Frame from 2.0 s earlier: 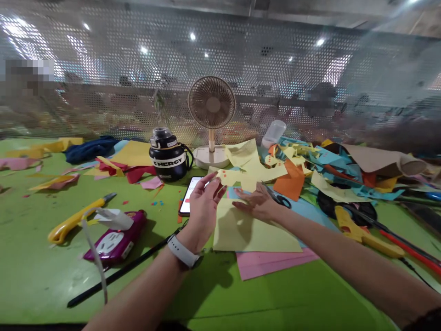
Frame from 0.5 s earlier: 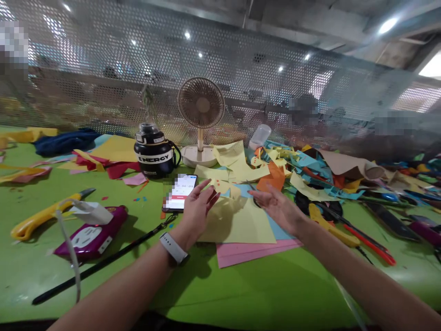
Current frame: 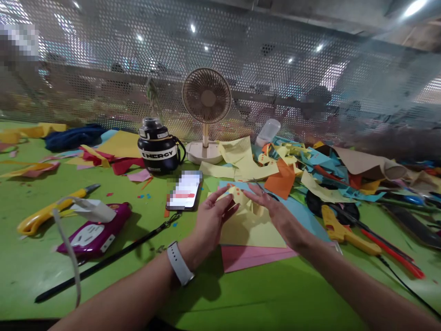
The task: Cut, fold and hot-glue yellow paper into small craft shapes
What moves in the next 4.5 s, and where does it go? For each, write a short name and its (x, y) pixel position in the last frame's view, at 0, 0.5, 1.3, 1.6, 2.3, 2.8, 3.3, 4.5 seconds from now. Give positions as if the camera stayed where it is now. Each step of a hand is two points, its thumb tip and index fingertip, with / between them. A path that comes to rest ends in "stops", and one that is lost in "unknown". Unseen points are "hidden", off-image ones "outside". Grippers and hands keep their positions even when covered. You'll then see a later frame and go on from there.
yellow paper cutout with orange dots: (238, 195) (237, 196) (238, 197) (238, 197) (246, 200) (251, 202) stops
left hand: (231, 197)/(229, 188) (234, 198)/(231, 190) (236, 199)/(233, 190) (237, 199)/(233, 190) (242, 199)/(236, 191) (254, 213)/(243, 194) (254, 212)/(240, 194) (251, 208)/(240, 194)
right hand: (262, 197)/(243, 191) (253, 209)/(241, 194) (248, 219)/(240, 197) (248, 219)/(240, 197) (258, 200)/(252, 184) stops

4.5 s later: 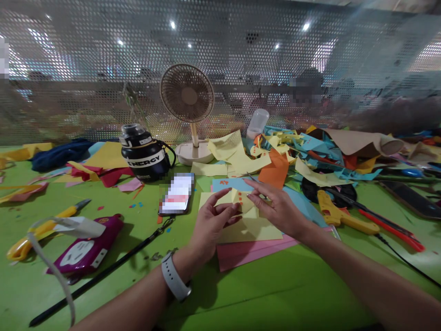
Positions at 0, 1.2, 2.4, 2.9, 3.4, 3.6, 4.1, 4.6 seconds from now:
right hand: (251, 196)/(242, 178) (247, 203)/(243, 179) (247, 202)/(244, 179) (247, 203)/(244, 179) (248, 204)/(244, 180) (250, 201)/(244, 181) (249, 201)/(243, 180) (252, 197)/(245, 178)

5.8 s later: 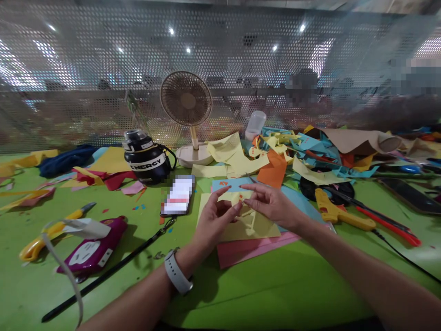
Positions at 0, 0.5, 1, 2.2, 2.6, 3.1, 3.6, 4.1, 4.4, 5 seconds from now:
yellow paper cutout with orange dots: (237, 200) (241, 196) (239, 198) (247, 190) (237, 201) (229, 189) (239, 179) (224, 189) (225, 190) (249, 166)
left hand: (242, 204)/(231, 188) (226, 192)/(229, 203) (246, 209)/(237, 215) (240, 200)/(237, 215) (241, 204)/(238, 214) (223, 190)/(232, 194) (238, 202)/(239, 209) (243, 204)/(236, 205) (245, 208)/(243, 212) (229, 196)/(230, 224)
right hand: (245, 202)/(238, 187) (249, 195)/(243, 183) (246, 201)/(239, 187) (253, 189)/(246, 179) (247, 199)/(239, 187) (247, 194)/(250, 201) (253, 184)/(252, 191) (244, 197)/(243, 203) (245, 194)/(244, 201) (264, 175)/(263, 176)

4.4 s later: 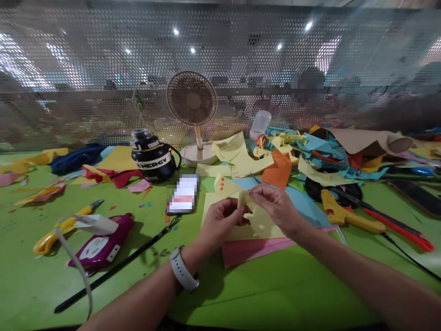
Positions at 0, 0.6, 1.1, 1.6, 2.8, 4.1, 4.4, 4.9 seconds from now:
yellow paper cutout with orange dots: (230, 189) (254, 165) (233, 192) (225, 202) (227, 200) stops
yellow hot glue gun: (342, 213) (342, 213) (342, 213) (342, 213) (343, 189) (279, 209) stops
left hand: (250, 208)/(248, 211) (234, 195)/(235, 224) (245, 205)/(242, 194) (241, 203)/(239, 198) (246, 208)/(241, 198) stops
right hand: (250, 194)/(249, 201) (270, 175)/(268, 176) (255, 194)/(256, 201) (331, 143)/(327, 144) (337, 205)/(327, 203) (264, 223)/(273, 227) stops

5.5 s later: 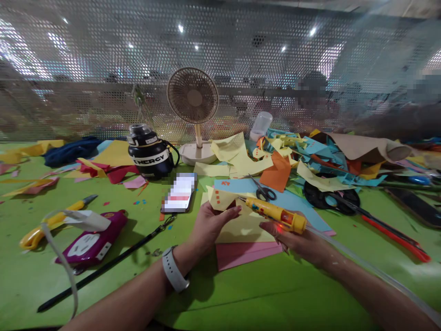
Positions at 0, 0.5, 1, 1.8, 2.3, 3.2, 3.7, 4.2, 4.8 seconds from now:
yellow paper cutout with orange dots: (223, 200) (223, 199) (223, 200) (218, 195) (204, 179) (197, 176) (202, 181) (195, 176) (198, 177)
yellow hot glue gun: (277, 215) (276, 216) (276, 217) (327, 210) (328, 217) (316, 208) stops
left hand: (243, 209)/(239, 202) (242, 209)/(239, 201) (242, 209)/(239, 202) (234, 201)/(228, 194) (217, 185)/(208, 179) (210, 181)/(204, 177) (216, 185)/(210, 181) (209, 180)/(201, 176) (211, 181)/(206, 177)
right hand: (259, 225)/(269, 232) (260, 229)/(267, 231) (259, 228)/(261, 227) (320, 220)/(322, 209) (317, 201)/(311, 192) (219, 196)/(225, 183) (252, 176)/(238, 179) (225, 187)/(234, 192) (222, 200)/(224, 187)

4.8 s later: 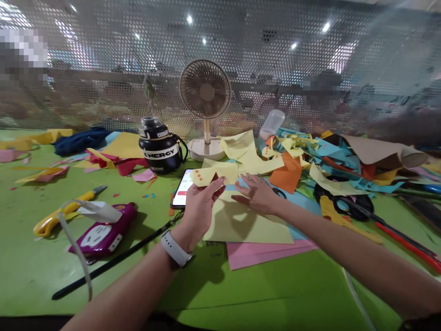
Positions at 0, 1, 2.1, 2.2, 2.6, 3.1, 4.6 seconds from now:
yellow paper cutout with orange dots: (212, 174) (214, 180) (217, 183) (218, 183) (220, 184) (224, 188) (268, 198)
left hand: (225, 179)/(219, 175) (228, 183)/(222, 176) (232, 187)/(225, 182) (232, 187)/(225, 182) (234, 188)/(228, 182) (237, 191)/(230, 186) (285, 206)/(281, 205)
right hand: (232, 198)/(233, 185) (241, 190)/(236, 184) (254, 184)/(248, 183) (254, 187)/(248, 183) (248, 198)/(245, 190) (288, 181)/(277, 178) (291, 202)/(278, 194)

